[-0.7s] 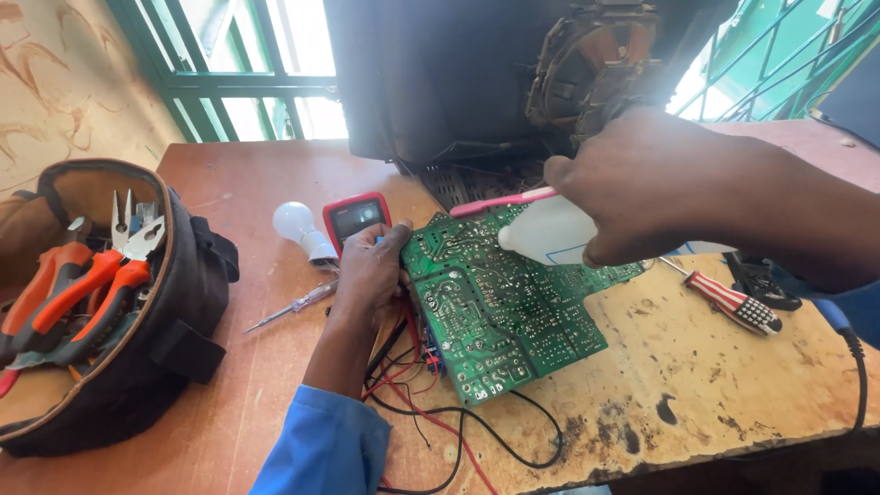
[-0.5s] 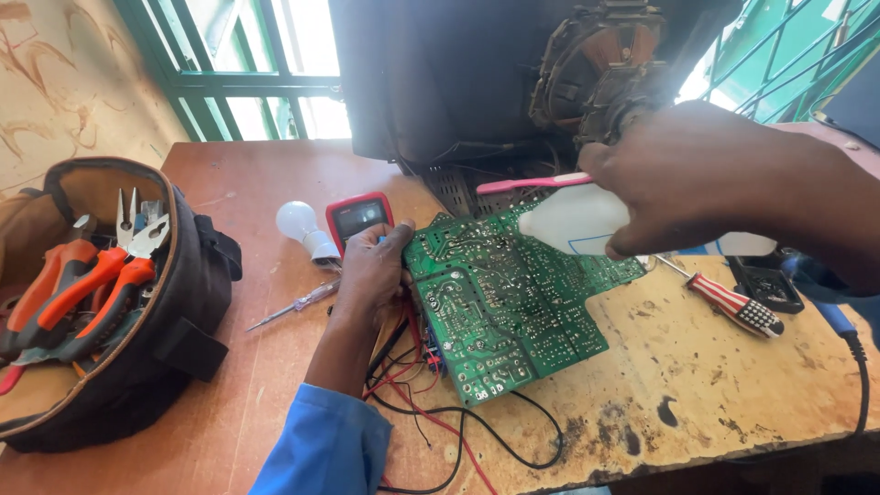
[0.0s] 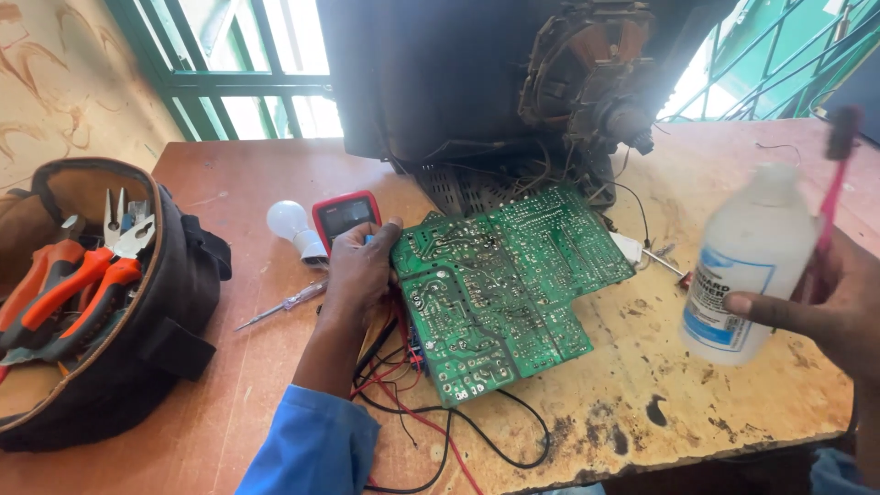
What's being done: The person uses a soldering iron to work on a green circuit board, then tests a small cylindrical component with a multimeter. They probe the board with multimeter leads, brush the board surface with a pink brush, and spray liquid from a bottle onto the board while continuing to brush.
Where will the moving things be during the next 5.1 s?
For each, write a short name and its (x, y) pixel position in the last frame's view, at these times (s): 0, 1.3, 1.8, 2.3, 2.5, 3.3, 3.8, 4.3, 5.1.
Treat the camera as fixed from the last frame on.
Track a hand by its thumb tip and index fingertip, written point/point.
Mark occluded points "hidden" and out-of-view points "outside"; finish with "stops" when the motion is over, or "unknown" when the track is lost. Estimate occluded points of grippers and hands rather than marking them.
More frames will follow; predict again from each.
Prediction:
pink toothbrush: (829, 206) (464, 286) (434, 264) (546, 254) (537, 286) (493, 268) (437, 375) (594, 298) (588, 266)
white plastic bottle with blue label: (747, 269) (732, 300) stops
left hand: (397, 217)/(389, 245) (394, 215)/(388, 240) (398, 219)/(391, 242) (396, 216)/(391, 245) (398, 215)/(391, 244) (409, 213)/(396, 240) (405, 214)/(394, 243) (413, 219)/(401, 245) (416, 220)/(402, 247)
right hand: (723, 306)/(737, 232) (524, 319)/(479, 277) (482, 311)/(444, 256) (589, 302)/(548, 233) (583, 318)/(558, 270) (526, 313)/(490, 282) (497, 385)/(449, 360) (613, 364)/(590, 329) (591, 323)/(572, 276)

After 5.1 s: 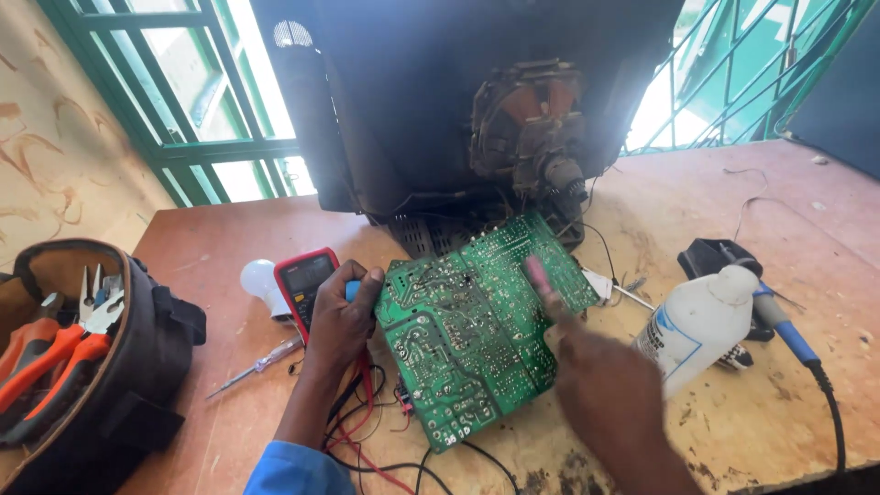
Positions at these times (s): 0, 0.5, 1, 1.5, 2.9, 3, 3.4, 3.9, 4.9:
pink toothbrush: (553, 301) (563, 303) (547, 251) (474, 338) (450, 349) (456, 386) (453, 404) (504, 259) (546, 223)
right hand: (560, 359)/(539, 312) (584, 360)/(570, 310) (551, 295)/(538, 258) (519, 363)/(491, 317) (487, 399)/(461, 350) (487, 432)/(460, 376) (469, 377)/(447, 329) (516, 300)/(488, 262) (557, 259)/(542, 234)

